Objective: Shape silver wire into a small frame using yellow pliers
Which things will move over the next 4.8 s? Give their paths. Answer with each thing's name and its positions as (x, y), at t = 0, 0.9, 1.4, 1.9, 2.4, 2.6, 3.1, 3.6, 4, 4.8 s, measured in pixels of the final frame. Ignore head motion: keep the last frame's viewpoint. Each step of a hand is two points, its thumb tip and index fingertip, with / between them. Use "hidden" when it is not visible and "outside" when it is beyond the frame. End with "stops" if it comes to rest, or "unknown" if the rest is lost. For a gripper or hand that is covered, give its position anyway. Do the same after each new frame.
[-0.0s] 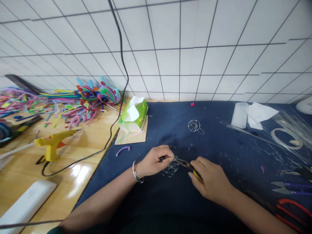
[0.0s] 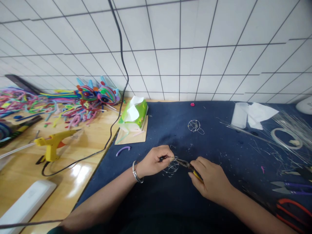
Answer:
yellow-handled pliers: (191, 168) (191, 168) (191, 168) (191, 167) (191, 167) (191, 167) (191, 168) (194, 163) (194, 158) (187, 146)
round silver wire frame: (171, 167) (171, 167) (171, 168) (172, 167) (174, 167) (174, 168) (173, 168) (172, 161) (170, 154) (173, 154)
left hand: (172, 158)/(172, 162) (173, 159)/(174, 162) (173, 159)/(174, 163) (172, 158)/(174, 162) (172, 159)/(175, 162) (173, 159)/(174, 162) (172, 159)/(174, 162) (173, 154)/(173, 157) (169, 146)/(170, 150) (169, 149)/(170, 150)
right hand: (193, 174)/(190, 168) (194, 173)/(191, 167) (194, 174)/(192, 170) (193, 173)/(191, 167) (194, 173)/(190, 166) (194, 174)/(191, 168) (194, 174)/(193, 173) (194, 169)/(193, 166) (194, 164)/(192, 157) (182, 154)/(182, 148)

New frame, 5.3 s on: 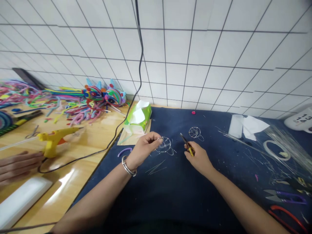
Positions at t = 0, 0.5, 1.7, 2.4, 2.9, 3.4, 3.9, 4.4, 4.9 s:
yellow-handled pliers: (188, 145) (172, 146) (208, 162) (205, 165) (201, 167) (204, 160) (200, 168) stops
round silver wire frame: (165, 145) (158, 143) (190, 184) (194, 184) (191, 177) (193, 180) stops
left hand: (162, 140)/(161, 141) (157, 137)/(159, 135) (192, 176)/(192, 175) (192, 177)/(194, 177) (191, 169)/(191, 169) (192, 172)/(193, 173) stops
right hand: (188, 152)/(186, 146) (174, 151)/(173, 147) (205, 169)/(203, 166) (203, 170)/(202, 168) (201, 175)/(199, 174) (205, 166)/(203, 163) (200, 175)/(197, 171) (199, 175)/(197, 167) (200, 175)/(197, 170)

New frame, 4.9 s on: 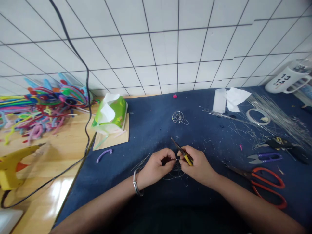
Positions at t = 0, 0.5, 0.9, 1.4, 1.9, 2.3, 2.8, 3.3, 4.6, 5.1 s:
yellow-handled pliers: (183, 152) (183, 152) (207, 148) (199, 141) (181, 149) (181, 150) (182, 152) (180, 155) (180, 159) (184, 155)
round silver wire frame: (177, 170) (177, 169) (174, 168) (174, 170) (174, 172) stops
right hand: (183, 161)/(180, 156) (182, 159)/(179, 155) (209, 156)/(208, 151) (199, 147)/(199, 141) (186, 152)/(181, 152) (188, 155)/(184, 154) (181, 157)/(178, 154) (180, 160)/(176, 158) (179, 164)/(179, 164) (182, 159)/(182, 159)

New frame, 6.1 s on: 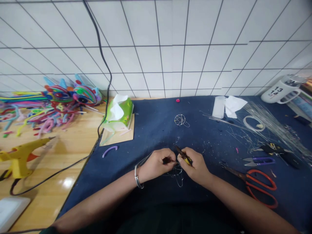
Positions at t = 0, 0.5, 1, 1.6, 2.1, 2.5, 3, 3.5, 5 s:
yellow-handled pliers: (183, 155) (184, 155) (186, 154) (186, 150) (186, 149) (186, 149) (189, 149) (183, 154) (181, 155)
round silver wire frame: (176, 168) (175, 168) (175, 168) (172, 165) (172, 166) (172, 166) (167, 163) (164, 160) (168, 158)
left hand: (174, 162)/(174, 163) (173, 162)/(174, 162) (175, 161)/(177, 161) (176, 158)/(176, 159) (177, 162)/(178, 158) (177, 160)/(178, 163) (173, 157)/(174, 159) (170, 155)/(170, 156) (166, 153)/(167, 153)
right hand: (181, 158)/(181, 159) (181, 159)/(180, 160) (183, 157)/(182, 159) (184, 156)/(184, 157) (183, 155)/(183, 156) (183, 156)/(182, 157) (188, 153)/(187, 152) (186, 157)/(183, 156) (186, 158)/(181, 154)

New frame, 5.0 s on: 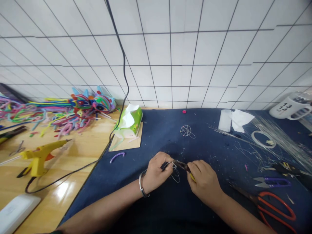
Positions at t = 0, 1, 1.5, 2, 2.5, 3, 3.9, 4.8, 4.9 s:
yellow-handled pliers: (186, 168) (187, 168) (188, 168) (191, 166) (193, 162) (190, 166) (190, 164) stops
round silver wire frame: (174, 170) (173, 170) (172, 171) (171, 172) (172, 172) (177, 176) (177, 179) (180, 181) (180, 181)
left hand: (171, 164)/(172, 164) (172, 164)/(172, 166) (174, 163)/(173, 166) (176, 166)/(176, 168) (177, 166)/(177, 168) (181, 170)/(180, 171) (181, 176)/(181, 176) (183, 176)/(182, 173) (183, 177)/(182, 173)
right hand: (191, 171)/(187, 166) (192, 171)/(186, 167) (193, 170)/(187, 166) (194, 168)/(189, 166) (194, 165)/(191, 163) (186, 171)/(186, 172) stops

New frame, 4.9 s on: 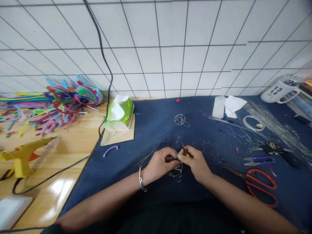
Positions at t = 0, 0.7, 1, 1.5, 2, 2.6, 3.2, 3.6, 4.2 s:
round silver wire frame: (175, 167) (174, 167) (174, 165) (172, 166) (166, 157) stops
left hand: (178, 163)/(177, 160) (178, 163)/(178, 160) (178, 160)/(180, 159) (177, 162)/(177, 162) (170, 151)/(170, 152) stops
right hand: (180, 155)/(181, 157) (180, 155)/(182, 158) (181, 154)/(183, 156) (179, 156)/(180, 157) (189, 152)/(187, 150) (189, 152)/(186, 151) (190, 152)/(186, 152) (189, 152)/(186, 152) (189, 153)/(188, 155)

